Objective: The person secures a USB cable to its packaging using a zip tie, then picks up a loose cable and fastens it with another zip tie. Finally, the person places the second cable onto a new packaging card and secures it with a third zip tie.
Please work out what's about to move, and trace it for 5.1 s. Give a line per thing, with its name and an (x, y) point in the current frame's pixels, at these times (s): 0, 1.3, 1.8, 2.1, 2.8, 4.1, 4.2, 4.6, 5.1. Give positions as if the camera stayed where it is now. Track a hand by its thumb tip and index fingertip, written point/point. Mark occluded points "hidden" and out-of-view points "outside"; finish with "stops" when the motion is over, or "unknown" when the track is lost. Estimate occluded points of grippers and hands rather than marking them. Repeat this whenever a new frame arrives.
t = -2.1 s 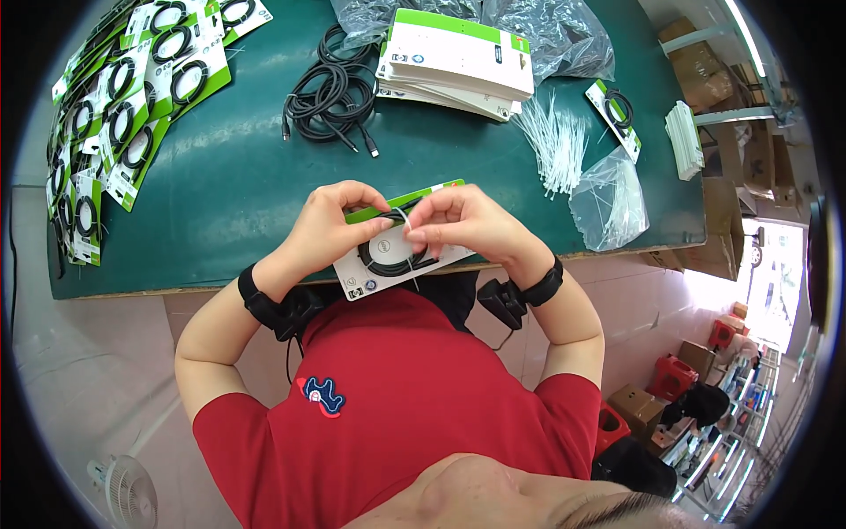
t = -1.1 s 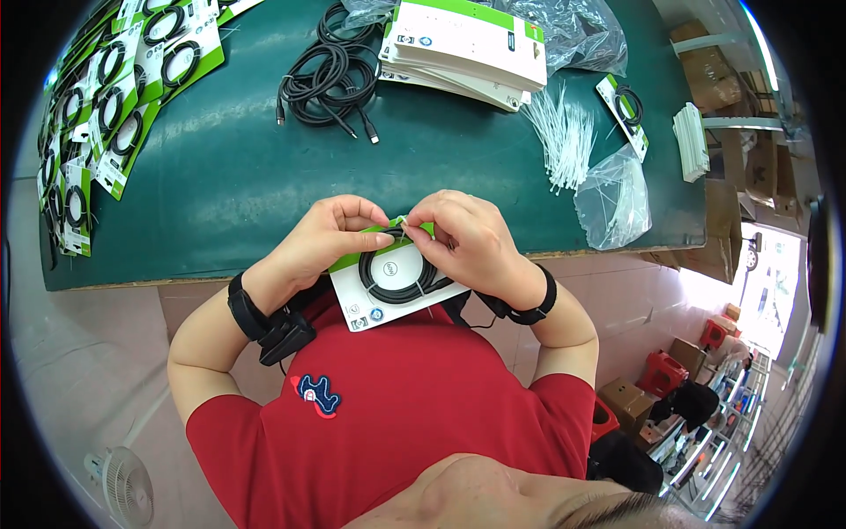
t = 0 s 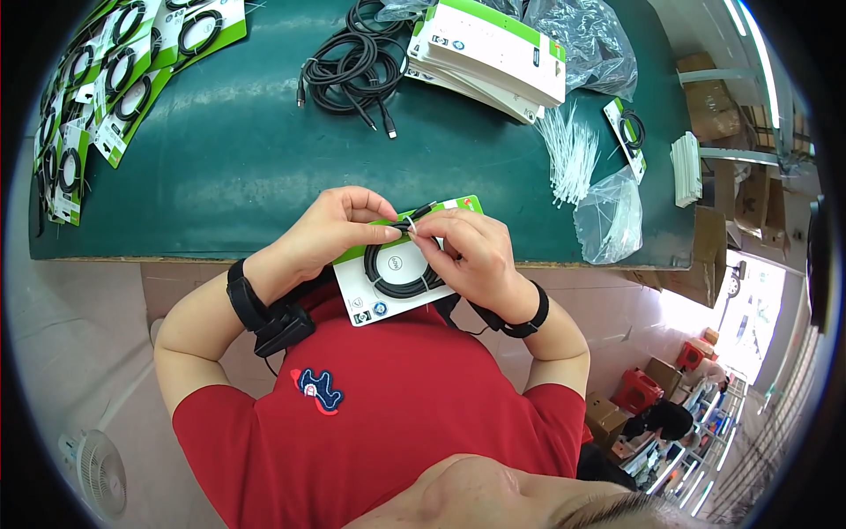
green and white packaging card with coiled cable: (406, 261) (450, 209) (446, 209) (392, 151) (400, 208) (401, 202) stops
white zip tie: (410, 226) (398, 174) (400, 176) (352, 139) hidden hidden hidden hidden (369, 196)
left hand: (396, 233)/(394, 217) (391, 192)/(392, 167) (391, 190)/(397, 161) (355, 156)/(346, 140) (378, 201)/(387, 176) (380, 248)/(384, 236) (379, 247)/(383, 236) (379, 244)/(385, 233) (372, 259)/(390, 236)
right hand: (420, 236)/(426, 231) (435, 203)/(423, 155) (424, 206)/(419, 161) (464, 152)/(468, 128) (399, 200)/(400, 186) (407, 258)/(412, 242) (411, 256)/(414, 242) (417, 251)/(416, 238) (565, 185)/(561, 178)

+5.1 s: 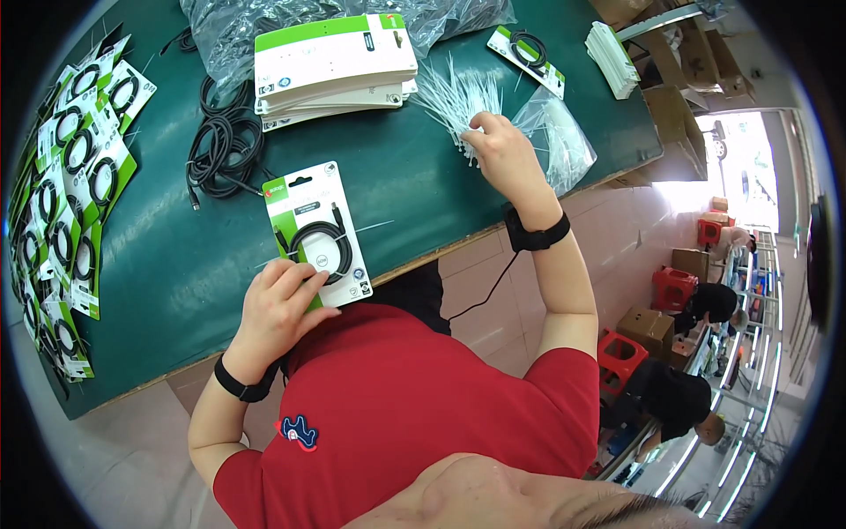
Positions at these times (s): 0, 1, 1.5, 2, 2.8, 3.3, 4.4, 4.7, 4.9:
green and white packaging card with coiled cable: (317, 238) (320, 241) (324, 241) (326, 236) (334, 232) (297, 214) (330, 270) stops
white zip tie: (290, 251) (293, 252) (297, 247) (300, 248) (305, 249) hidden (326, 316) stops
white zip tie: hidden (380, 206) (366, 225) (347, 243) (352, 225) (414, 193) (335, 224) (323, 219) (336, 210)
left hand: (320, 303)/(322, 278) (326, 314)/(329, 278) (334, 309)/(333, 274) (337, 304)/(333, 264) (327, 310)/(335, 284) (304, 281)/(282, 244) (276, 220)/(317, 227) (281, 216)/(318, 224) (283, 214)/(319, 225)
right hand: (476, 141)/(467, 137) (407, 170)/(405, 167) (369, 195)/(377, 189) (356, 218)/(361, 212) (357, 204)/(364, 194) (425, 180)/(445, 165) (344, 211)/(351, 204) (337, 217)/(336, 206) (341, 209)/(344, 198)

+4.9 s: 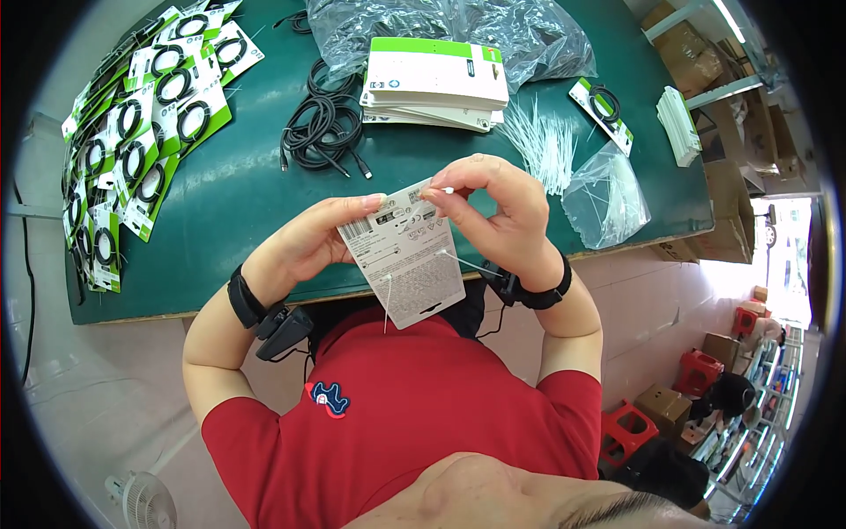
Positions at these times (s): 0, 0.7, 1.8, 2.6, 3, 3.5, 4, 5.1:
green and white packaging card with coiled cable: (403, 254) (410, 240) (388, 201) (399, 230) (414, 293) (395, 291) (386, 277) (373, 239)
white zip tie: (389, 294) (396, 297) (379, 267) (366, 282) hidden hidden hidden (348, 283)
white zip tie: (426, 197) (403, 258) (376, 216) (394, 245) (402, 259) (408, 278) (410, 232) (398, 183)
left hand: (372, 193)/(397, 214) (378, 264)/(390, 239) (383, 231)/(386, 192) (384, 233)/(386, 211) (395, 303)/(414, 283) (379, 324)/(401, 311) (374, 299)/(386, 279) (367, 235)/(362, 216)
right hand: (429, 198)/(436, 188) (424, 272)/(419, 267) (392, 220)/(397, 206) (441, 192)/(432, 195) (410, 266)/(403, 269) (414, 280)/(404, 273) (402, 243)/(405, 247) (401, 179)/(408, 176)

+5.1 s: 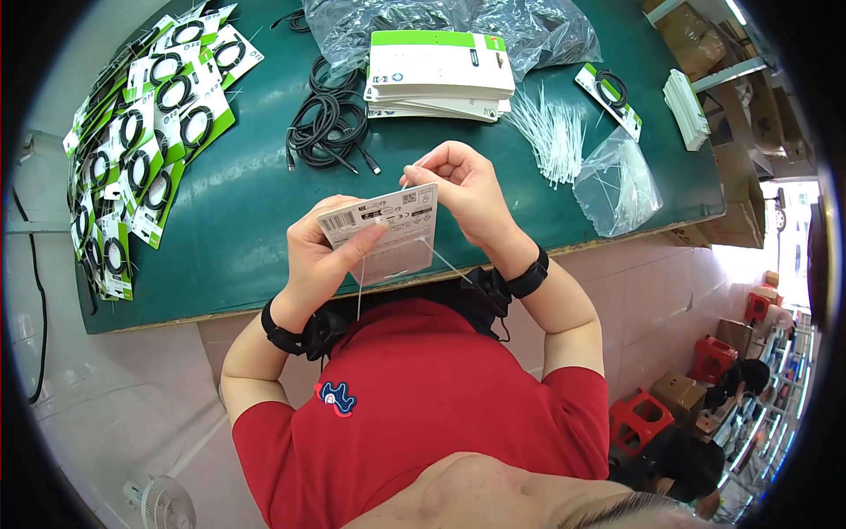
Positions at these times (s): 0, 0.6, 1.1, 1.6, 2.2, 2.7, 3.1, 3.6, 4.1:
green and white packaging card with coiled cable: (385, 235) (388, 236) (386, 243) (387, 253) (391, 264) (391, 267) (403, 311) (395, 304) (393, 295)
white zip tie: (361, 280) (369, 281) (362, 289) (358, 300) (361, 315) (356, 315) hidden hidden hidden
white zip tie: (407, 177) (417, 167) (409, 178) (402, 214) (390, 232) (386, 230) (396, 292) (403, 297) (397, 288)
left hand: (378, 232)/(372, 212) (385, 236)/(377, 215) (387, 241)/(375, 224) (386, 255)/(372, 239) (393, 267)/(378, 249) (393, 269)/(377, 250) (386, 317)/(400, 303) (383, 316)/(395, 300) (387, 304)/(390, 285)
right hand: (410, 173)/(417, 170) (417, 160)/(421, 157) (408, 176)/(413, 171) (409, 218)/(409, 211) (404, 237)/(392, 229) (402, 239)/(388, 226) (411, 281)/(395, 278) (420, 292)/(405, 288) (417, 285)/(400, 278)

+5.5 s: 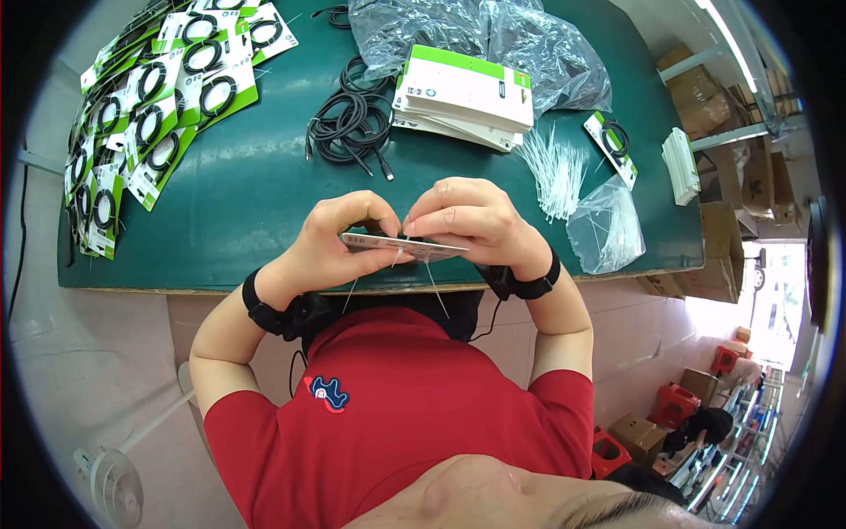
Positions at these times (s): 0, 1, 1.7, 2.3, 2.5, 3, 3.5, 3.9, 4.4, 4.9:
green and white packaging card with coiled cable: (403, 246) (400, 259) (389, 212) (393, 224) (395, 225) (257, 158) (154, 93) (157, 120) stops
white zip tie: (350, 294) hidden (365, 268) (366, 278) (369, 269) hidden hidden hidden hidden hidden
white zip tie: (399, 249) (401, 233) (395, 245) (393, 248) (391, 238) (253, 215) hidden hidden hidden hidden
coiled black USB cable: (344, 128) (344, 128) (344, 128) (344, 128) (344, 128) (344, 128) (344, 128) (344, 128) (322, 138) (372, 229)
left hand: (396, 259)/(388, 236) (400, 239)/(404, 222) (378, 216)/(385, 191) (375, 237)/(386, 214) (378, 235)/(389, 212) (226, 183)/(234, 159) (157, 114)/(149, 95) (305, 132)/(311, 113) (318, 166)/(322, 153) (345, 259)/(353, 248)
right hand: (421, 249)/(412, 230) (421, 236)/(411, 206) (408, 250)/(397, 241) (402, 270)/(386, 256) (405, 264)/(391, 256) (432, 261)/(423, 251) (467, 229)/(463, 226) (452, 232)/(449, 228) (465, 244)/(466, 241) (438, 250)/(428, 227)

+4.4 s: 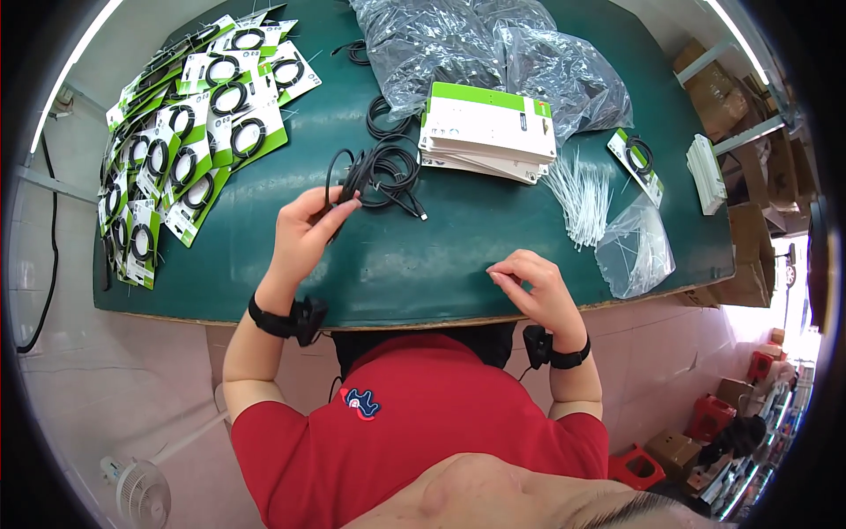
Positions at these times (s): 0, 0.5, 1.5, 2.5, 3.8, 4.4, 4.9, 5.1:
coiled black USB cable: (352, 183) (405, 271) (444, 308) (466, 200) (445, 251) (453, 220) (443, 228) (440, 229)
left hand: (350, 210)/(353, 197) (379, 299)/(387, 289) (406, 316)/(425, 309) (444, 286)/(460, 270) (430, 225)/(455, 204) (436, 225)/(418, 182) (419, 195)/(447, 183) (420, 195)/(446, 187)
right hand: (495, 279)/(496, 275) (468, 286)/(458, 264) (476, 289)/(469, 258) (496, 213)/(478, 200) (477, 209)/(447, 208) (503, 193)/(466, 184) (489, 204)/(454, 193) (481, 203)/(452, 196)

